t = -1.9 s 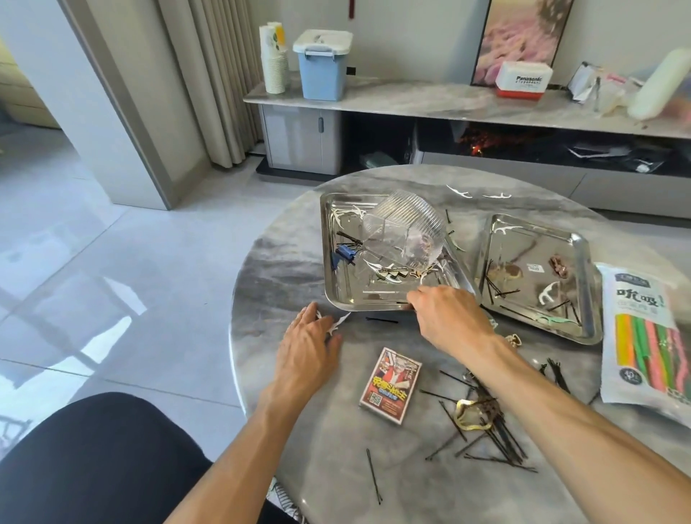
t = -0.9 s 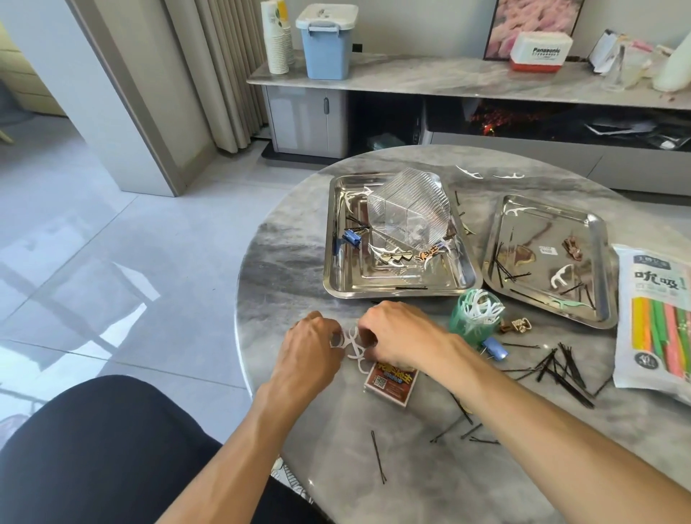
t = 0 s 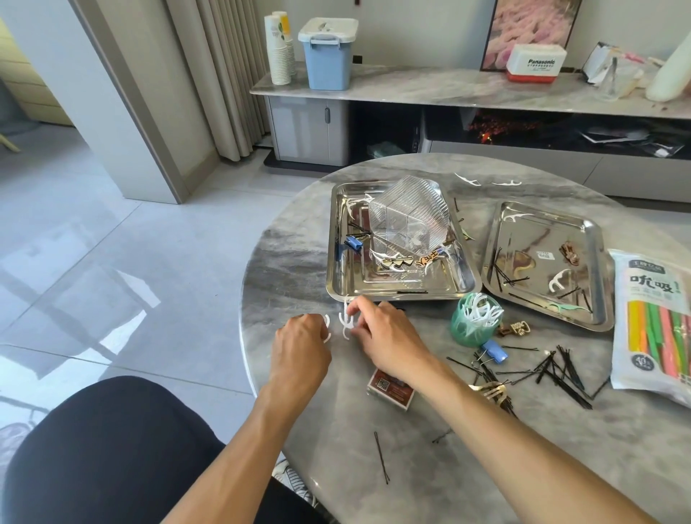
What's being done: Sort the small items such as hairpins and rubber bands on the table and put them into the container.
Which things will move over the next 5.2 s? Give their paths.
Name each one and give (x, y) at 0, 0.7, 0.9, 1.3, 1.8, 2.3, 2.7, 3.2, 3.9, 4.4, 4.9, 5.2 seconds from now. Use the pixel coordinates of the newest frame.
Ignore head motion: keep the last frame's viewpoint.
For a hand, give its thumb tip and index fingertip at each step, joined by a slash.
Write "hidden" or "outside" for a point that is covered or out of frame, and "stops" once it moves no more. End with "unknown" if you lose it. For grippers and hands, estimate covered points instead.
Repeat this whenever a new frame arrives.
white floss pick: (347, 319) (485, 287) (489, 291) hidden hidden hidden hidden hidden hidden hidden hidden hidden
white floss pick: (326, 327) (374, 331) (376, 329) (378, 331) (365, 330) (395, 309) (453, 261) (476, 270) (462, 265) (471, 300) hidden hidden
white floss pick: hidden (390, 327) (390, 327) (390, 327) (382, 325) (447, 296) (515, 270) (495, 300) (506, 272) (492, 300) hidden hidden
left hand: (309, 342)/(322, 339) (376, 335)/(373, 335) (379, 333)/(372, 336) (366, 324)/(364, 325) (358, 316)/(368, 312) (397, 297)/(396, 288) (456, 275)/(450, 258) (475, 282)/(475, 269) (467, 276)/(461, 280) (462, 300)/(470, 302) (435, 296)/(427, 288) (407, 291)/(414, 291)
right hand: (351, 327)/(350, 314) (485, 287)/(483, 277) (480, 289)/(485, 286) (427, 305)/(424, 307) (397, 322)/(398, 323) (455, 309)/(458, 280) (510, 271)/(517, 257) (495, 298)/(499, 294) (511, 269)/(519, 266) (495, 294)/(494, 298) (421, 220)/(446, 203) (417, 214)/(426, 220)

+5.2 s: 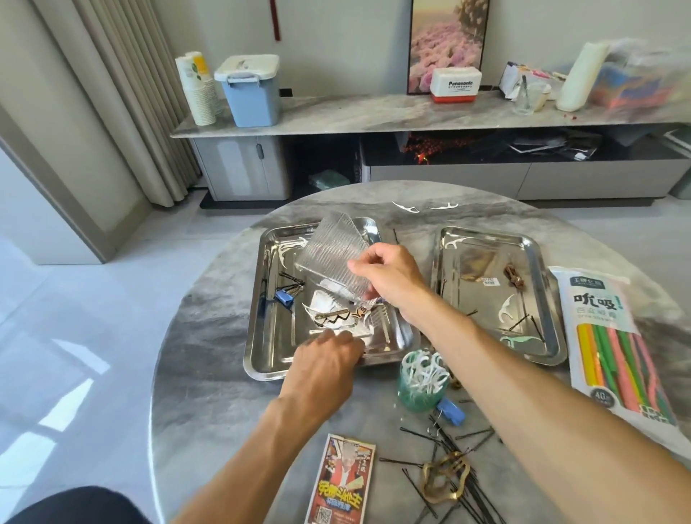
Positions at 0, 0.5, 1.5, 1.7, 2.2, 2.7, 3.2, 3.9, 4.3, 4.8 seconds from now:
large steel tray: (327, 298) (290, 309) (256, 348) stops
clear plastic container: (337, 257) (498, 256) (493, 282) stops
white floss pick: hidden (236, 277) (236, 277) (236, 277) (245, 279) (254, 289) (260, 288) (294, 265) (386, 320) (418, 336)
white floss pick: hidden (257, 278) (257, 278) (257, 278) (254, 278) (262, 288) (266, 288) (306, 233) (484, 322) (459, 334)
left hand: (346, 355)/(355, 352) (299, 381)/(324, 368) (268, 404)/(277, 400) (230, 310)/(234, 312) (232, 296)/(243, 293) (255, 294)/(255, 288) (249, 289)/(249, 289) (295, 272)/(295, 284) (386, 329)/(393, 335) (416, 349)/(422, 347)
right hand: (346, 265)/(356, 270) (494, 297)/(513, 307) (298, 350)/(295, 348) (280, 322)/(278, 321) (269, 284)/(262, 280) (276, 284)/(270, 274) (266, 297)/(276, 291) (304, 247)/(316, 255) (463, 343)/(468, 311) (452, 346)/(448, 343)

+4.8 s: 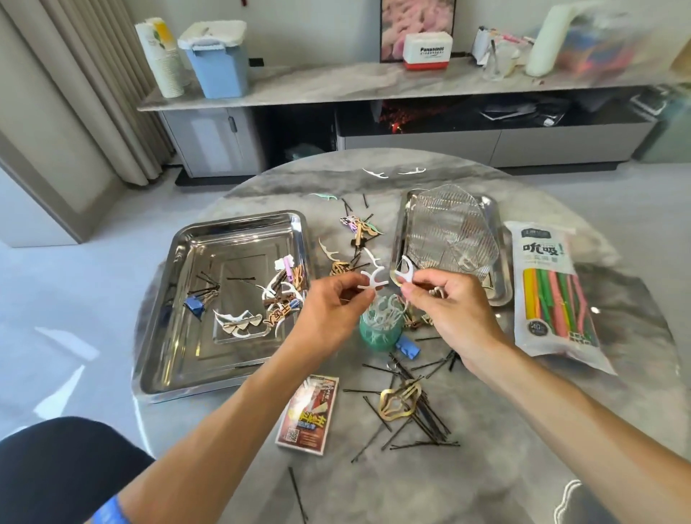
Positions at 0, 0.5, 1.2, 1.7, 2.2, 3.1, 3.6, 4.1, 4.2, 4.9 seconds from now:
white floss pick: (373, 279) (360, 298) (372, 300) hidden hidden hidden hidden hidden hidden hidden
white floss pick: (405, 271) (393, 298) hidden hidden hidden hidden hidden hidden hidden hidden
bunch of white floss picks: hidden hidden hidden hidden hidden (292, 281) hidden hidden hidden (261, 283)
gold heart hair clip: (242, 324) (242, 324) (242, 324) (242, 324) (247, 328) (254, 340) (256, 334) (259, 307) (259, 306) hidden
left hand: (371, 290)/(376, 288) (369, 302)/(374, 287) (368, 300)/(371, 299) (323, 299)/(330, 269) (224, 333)/(230, 325) (238, 331)/(240, 332) (229, 337)/(240, 334) (224, 305)/(226, 308) (227, 299)/(232, 302) (254, 305)/(261, 288)
right hand: (401, 285)/(397, 282) (399, 295)/(393, 294) (375, 300)/(366, 280) (344, 297)/(345, 267) (296, 318)/(280, 310) (286, 274)/(282, 271) (280, 348)/(285, 342) (286, 328)/(282, 329) (300, 321)/(281, 324) (282, 295)/(280, 289)

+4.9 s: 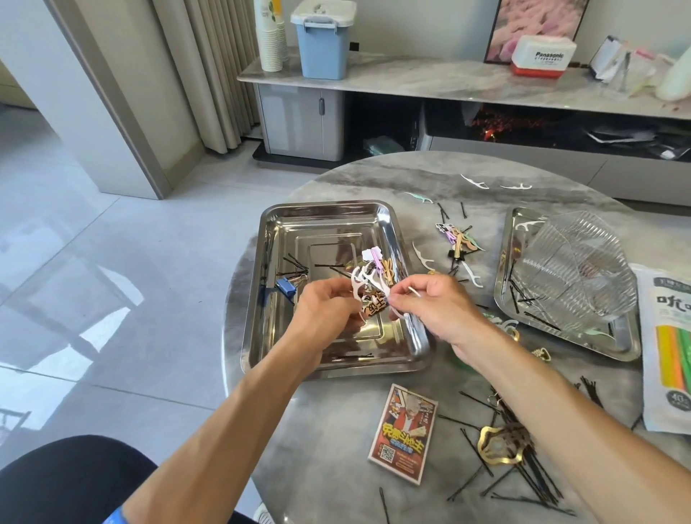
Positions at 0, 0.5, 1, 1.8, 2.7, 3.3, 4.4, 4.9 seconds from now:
bunch of white floss picks: (369, 283) (376, 287) (375, 278) (382, 278) (387, 288) (377, 280) (331, 259) (373, 257)
left hand: (356, 303)/(370, 288) (368, 306)/(390, 295) (376, 284)/(388, 291) (380, 290)/(390, 295) (367, 288)/(381, 286) (375, 288)/(385, 291) (322, 270)/(327, 263) (359, 269)/(375, 271)
right hand: (388, 300)/(388, 293) (386, 289)/(381, 289) (390, 290)/(377, 283) (382, 293)/(390, 304) (398, 263)/(383, 269) (386, 265)/(386, 270) (372, 264)/(371, 271) (359, 268)/(374, 252)

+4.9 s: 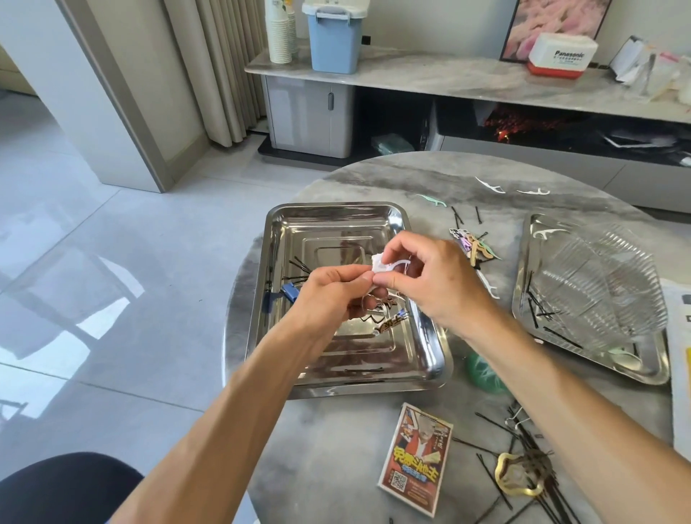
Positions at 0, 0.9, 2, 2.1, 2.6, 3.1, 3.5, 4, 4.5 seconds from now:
green floss pick cup: (488, 367) (514, 372) (494, 366) stops
bunch of white floss picks: (387, 266) (606, 358) (517, 331) (518, 333) (528, 345) hidden hidden hidden hidden
bunch of white floss picks: hidden (378, 285) (378, 285) (378, 285) (378, 285) (378, 285) (373, 285) (379, 280) (390, 258)
left hand: (370, 278)/(388, 281) (538, 355)/(525, 332) (532, 342)/(526, 330) (531, 348)/(523, 337) (526, 353)/(520, 347) (352, 284)/(372, 278) (361, 291)/(363, 286) (344, 279)/(352, 282) (381, 272)/(384, 268)
right hand: (371, 278)/(388, 261) (605, 357)/(595, 350) (523, 368)/(527, 341) (529, 367)/(530, 350) (533, 345)/(535, 342) (406, 289)/(399, 292) (396, 294)/(385, 290) (380, 308)/(403, 303) (385, 260)/(390, 262)

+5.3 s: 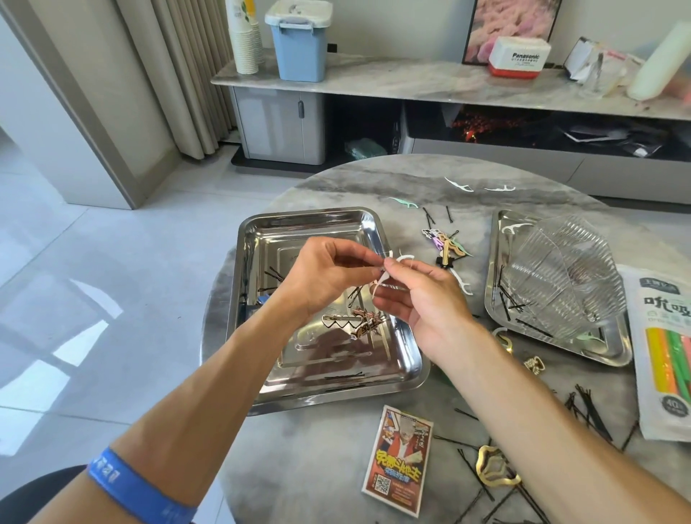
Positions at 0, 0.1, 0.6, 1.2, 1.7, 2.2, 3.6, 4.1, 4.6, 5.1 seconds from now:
green floss pick cup: (470, 361) (470, 361) (470, 361) (470, 361) (470, 361) (470, 361) (470, 361) (476, 360) (475, 365) (477, 387)
bunch of white floss picks: (389, 268) (395, 267) (410, 271) (325, 250) (324, 256) (400, 275) (511, 295) (545, 333) (510, 355) (497, 367)
left hand: (380, 277)/(382, 264) (382, 276)/(385, 263) (396, 282)/(412, 277) (310, 271)/(324, 255) (309, 276)/(317, 258) (385, 292)/(402, 284) (489, 309)/(508, 284) (501, 355)/(482, 317) (489, 347)/(487, 320) (481, 384)/(487, 336)
right hand: (382, 263)/(384, 266) (385, 265)/(388, 267) (406, 265)/(411, 261) (375, 281)/(364, 281) (362, 282)/(362, 282) (424, 282)/(413, 283) (517, 303)/(515, 288) (558, 339)/(549, 324) (506, 363)/(502, 353) (513, 329)/(508, 328)

